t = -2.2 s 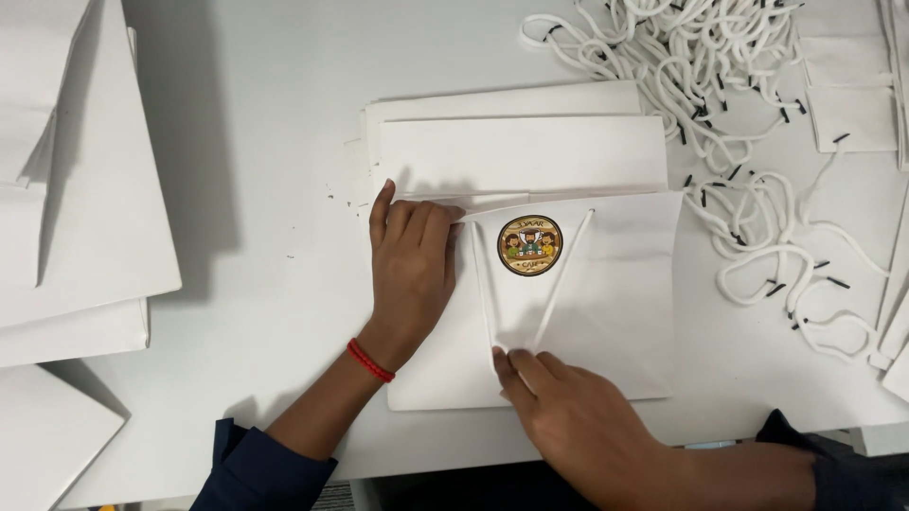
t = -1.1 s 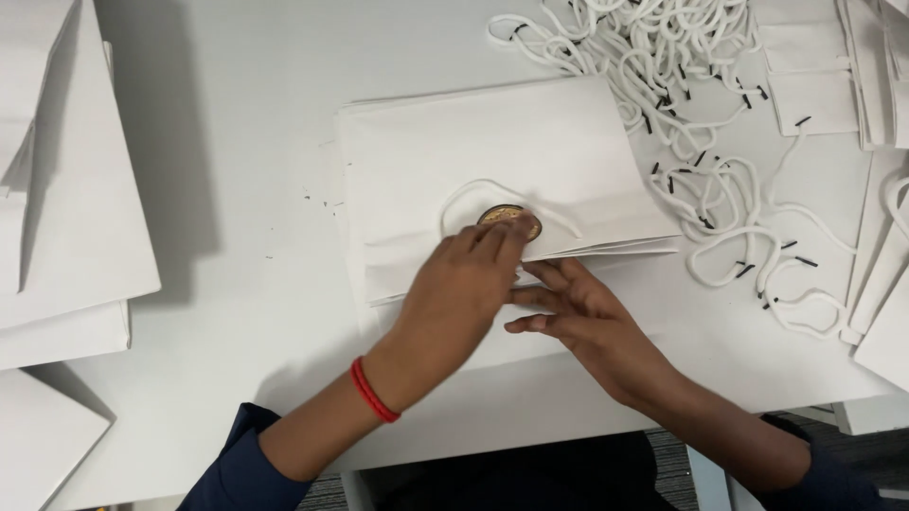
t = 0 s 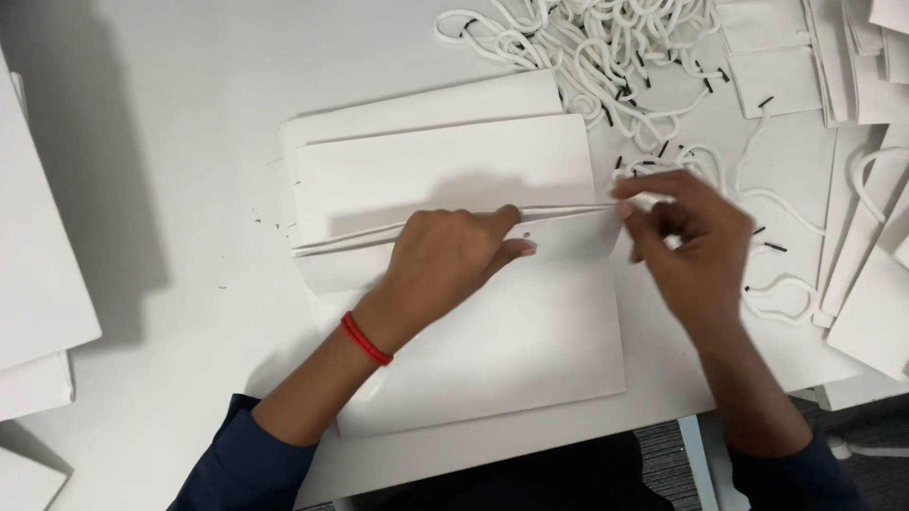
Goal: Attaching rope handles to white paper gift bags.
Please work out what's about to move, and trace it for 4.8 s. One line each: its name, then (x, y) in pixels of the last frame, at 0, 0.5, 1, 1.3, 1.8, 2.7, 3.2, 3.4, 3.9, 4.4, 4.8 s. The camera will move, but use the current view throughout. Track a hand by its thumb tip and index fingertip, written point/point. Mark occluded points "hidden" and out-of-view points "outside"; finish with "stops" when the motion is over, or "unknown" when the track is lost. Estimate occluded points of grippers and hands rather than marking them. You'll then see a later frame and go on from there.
white rope handle with black tips: hidden (679, 167) (602, 278) (572, 334) (573, 334) (557, 323) (555, 327) (555, 327) (555, 315) (561, 313) (556, 326)
left hand: (530, 249)/(502, 232) (527, 242)/(484, 235) (519, 237)/(482, 234) (517, 231)/(487, 227) (516, 228)/(495, 222) (515, 229)/(495, 225) (516, 228)/(496, 226) (518, 229)/(494, 237) (513, 242)/(502, 252) stops
right hand: (613, 217)/(610, 195) (712, 155)/(721, 144) (633, 266)/(626, 238) (569, 299)/(545, 279) (543, 297)/(534, 285) (550, 224)/(534, 217) (538, 232)/(541, 234) (537, 231)/(539, 232) (530, 255)/(517, 234) (535, 225)/(536, 216) (542, 262)/(556, 253)

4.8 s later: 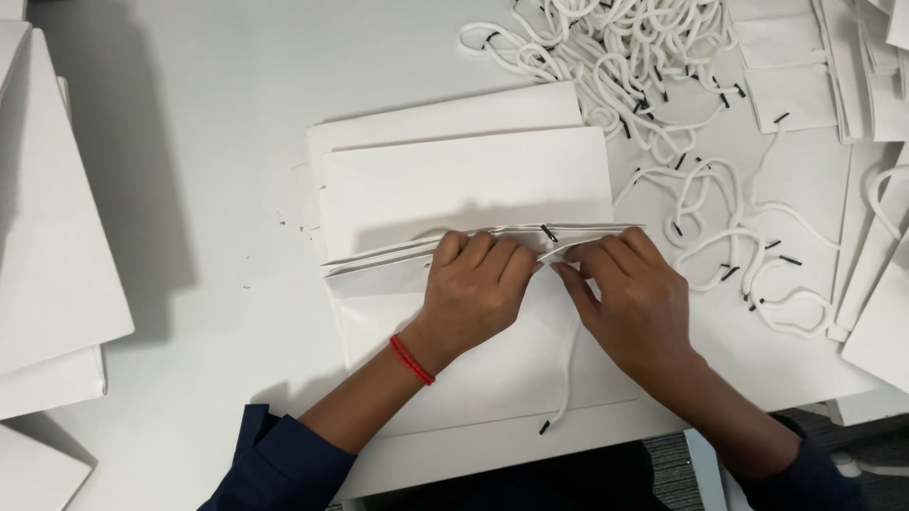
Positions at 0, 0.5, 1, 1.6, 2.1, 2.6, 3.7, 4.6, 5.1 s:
white paper bag with round logo: (487, 326) (487, 315) (466, 210) (466, 210) (466, 201) (508, 285) (506, 283) (508, 285) (513, 288)
white rope handle with black tips: (574, 338) (584, 330) (577, 366) (559, 369) (498, 382) (460, 296) (458, 290) (464, 295) (460, 278)
left hand: (533, 254)/(519, 262) (524, 247)/(522, 248) (561, 388)/(588, 352) (532, 386)/(542, 366) (408, 298)/(415, 287) (420, 232)/(429, 228) (445, 247)/(439, 234) (444, 259)/(434, 263) (430, 253)/(434, 256)
right hand: (559, 273)/(574, 264) (591, 312)/(597, 301) (652, 371)/(655, 350) (625, 358)/(594, 346) (519, 361)/(499, 349) (452, 245)/(452, 242) (456, 240)/(449, 222) (459, 254)/(451, 244) (445, 315)/(446, 289)

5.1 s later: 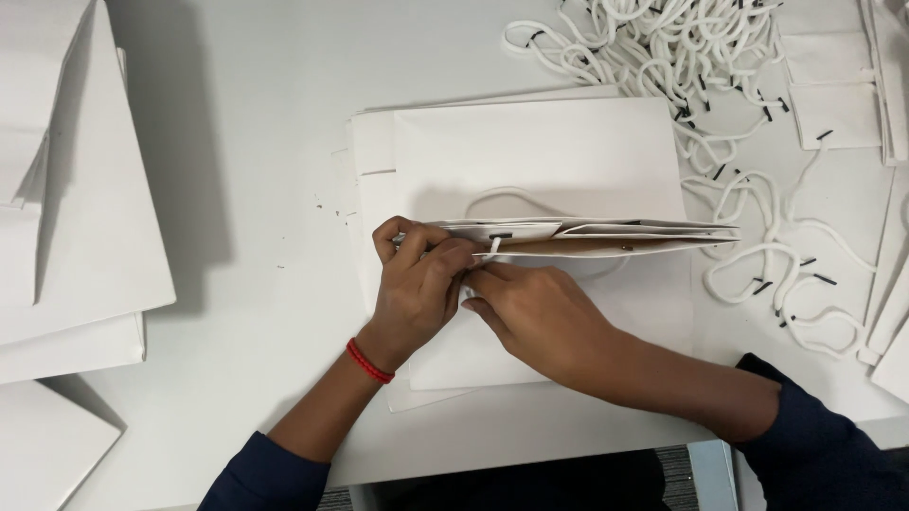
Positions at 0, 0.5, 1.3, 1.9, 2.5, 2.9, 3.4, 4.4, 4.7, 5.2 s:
white paper bag with round logo: (547, 291) (549, 237) (645, 240) outside outside outside hidden hidden hidden hidden
white paper bag with round logo: (533, 156) (533, 156) (533, 156) (533, 156) (558, 261) (517, 260) (523, 257) (523, 257) (523, 257) (514, 252)
white rope handle with black tips: (490, 277) (499, 330) (519, 375) outside hidden hidden hidden hidden hidden hidden
white rope handle with black tips: hidden hidden hidden (722, 228) (722, 228) (760, 189) (635, 186) (553, 130) (612, 166) (676, 151)
white rope handle with black tips: hidden hidden hidden (721, 178) (721, 178) (784, 182) (663, 267) (554, 293) (728, 207) (767, 216)
left hand: (462, 250)/(467, 253) (465, 261)/(453, 256) (476, 307)/(469, 266) (612, 423)/(638, 380) (593, 358)/(599, 297) (570, 355)/(609, 322) (613, 267)/(606, 195) (557, 143)/(558, 164) (627, 186)/(627, 205) (571, 203)/(554, 135)
right hand: (472, 312)/(475, 287) (512, 342)/(502, 324) (756, 361)/(817, 311) outside (760, 327)/(769, 292) (706, 228)/(710, 201) (652, 183)/(658, 167) (565, 330)/(561, 325) (763, 180)/(762, 180) (717, 120)/(717, 114)

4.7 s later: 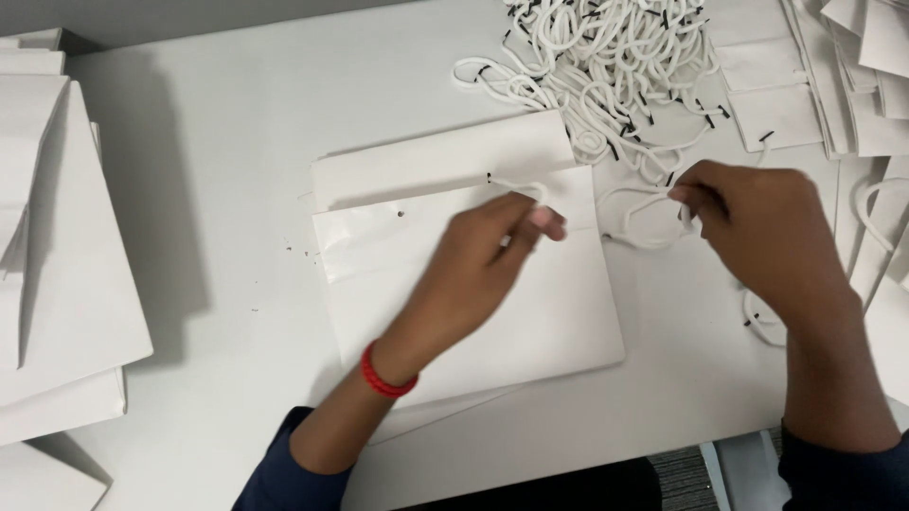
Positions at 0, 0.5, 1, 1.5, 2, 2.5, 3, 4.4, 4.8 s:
white paper bag with round logo: (469, 284) (467, 279) (464, 294) (467, 310) stops
white rope handle with black tips: (533, 194) (586, 176) (506, 242) (522, 263) (533, 274) (540, 273) (533, 250) (485, 305) (467, 306)
left hand: (551, 210)/(560, 226) (517, 227)/(491, 168) (487, 225)/(491, 190) (489, 222)/(489, 222) (490, 233)/(493, 228) (493, 233)/(497, 229) (498, 231)/(498, 229) (417, 258)/(394, 215) (418, 260)/(384, 220)
right hand: (685, 190)/(686, 190) (621, 144)/(620, 139) (520, 208)/(521, 214) (522, 231)/(516, 232) (519, 234)/(521, 218) (529, 232)/(521, 220) (519, 253)/(543, 254) (519, 249)/(491, 245) (424, 247)/(411, 239)

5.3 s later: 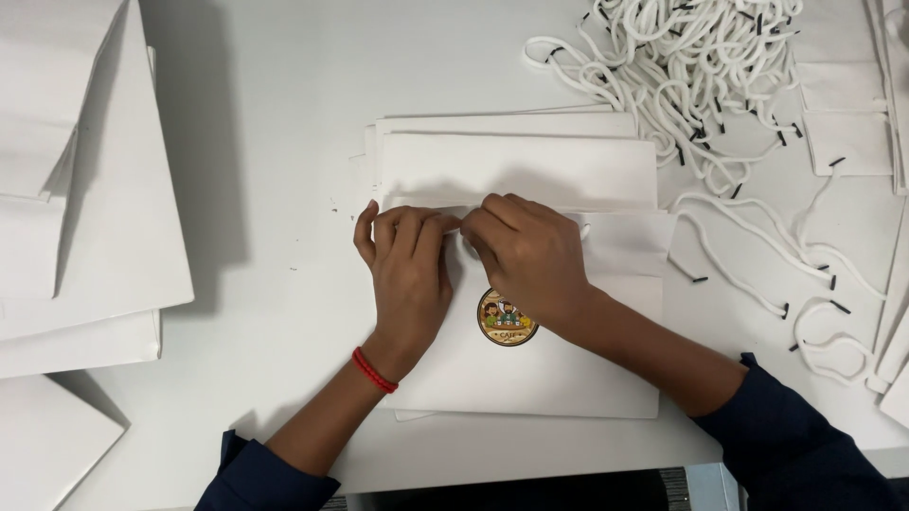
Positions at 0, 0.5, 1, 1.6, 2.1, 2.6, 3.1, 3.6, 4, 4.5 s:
white paper bag with round logo: (518, 312) (520, 313) (521, 315) (531, 314) (529, 314) (536, 320) (512, 207) (534, 235) (544, 278) (542, 344)
white rope handle with black tips: (476, 250) (516, 297) (521, 293) (502, 284) (534, 324) (520, 348) (499, 191) (544, 214) (535, 199) (509, 213)
left hand: (438, 237)/(453, 221) (439, 239)/(456, 229) (438, 241)/(457, 234) (446, 236)/(460, 231) (446, 236)/(457, 231) (461, 248)/(476, 246) (575, 321)/(561, 266) (521, 312)/(559, 275) (553, 297)/(546, 265) (592, 262)/(551, 255)
right hand: (474, 232)/(476, 232) (485, 238)/(467, 225) (486, 214)/(480, 207) (487, 314)/(472, 293) (487, 359)/(476, 354) (539, 274)/(540, 221) (602, 248)/(599, 220) (627, 303)/(623, 274) (622, 296)/(616, 291) (721, 268)/(720, 251)

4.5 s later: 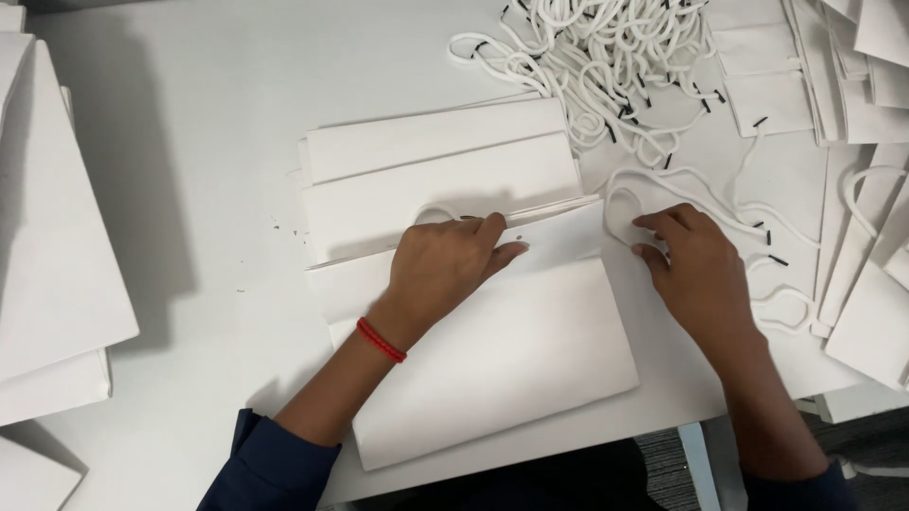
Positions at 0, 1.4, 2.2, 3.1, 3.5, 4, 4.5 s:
white rope handle with black tips: (625, 206) (608, 259) (614, 256) (612, 260) (611, 257) (599, 256) (579, 264)
left hand: (519, 249)/(480, 246) (490, 237)/(485, 232) (491, 238)/(484, 234) (491, 237)/(485, 235) (493, 240)/(492, 237) (505, 252)/(500, 254) (504, 256)/(506, 256)
right hand: (643, 241)/(641, 225) (517, 226)/(514, 221) (541, 213)/(509, 205) (524, 239)/(536, 244) (519, 247)/(517, 237) (527, 264)/(516, 242) (530, 242)/(527, 232)

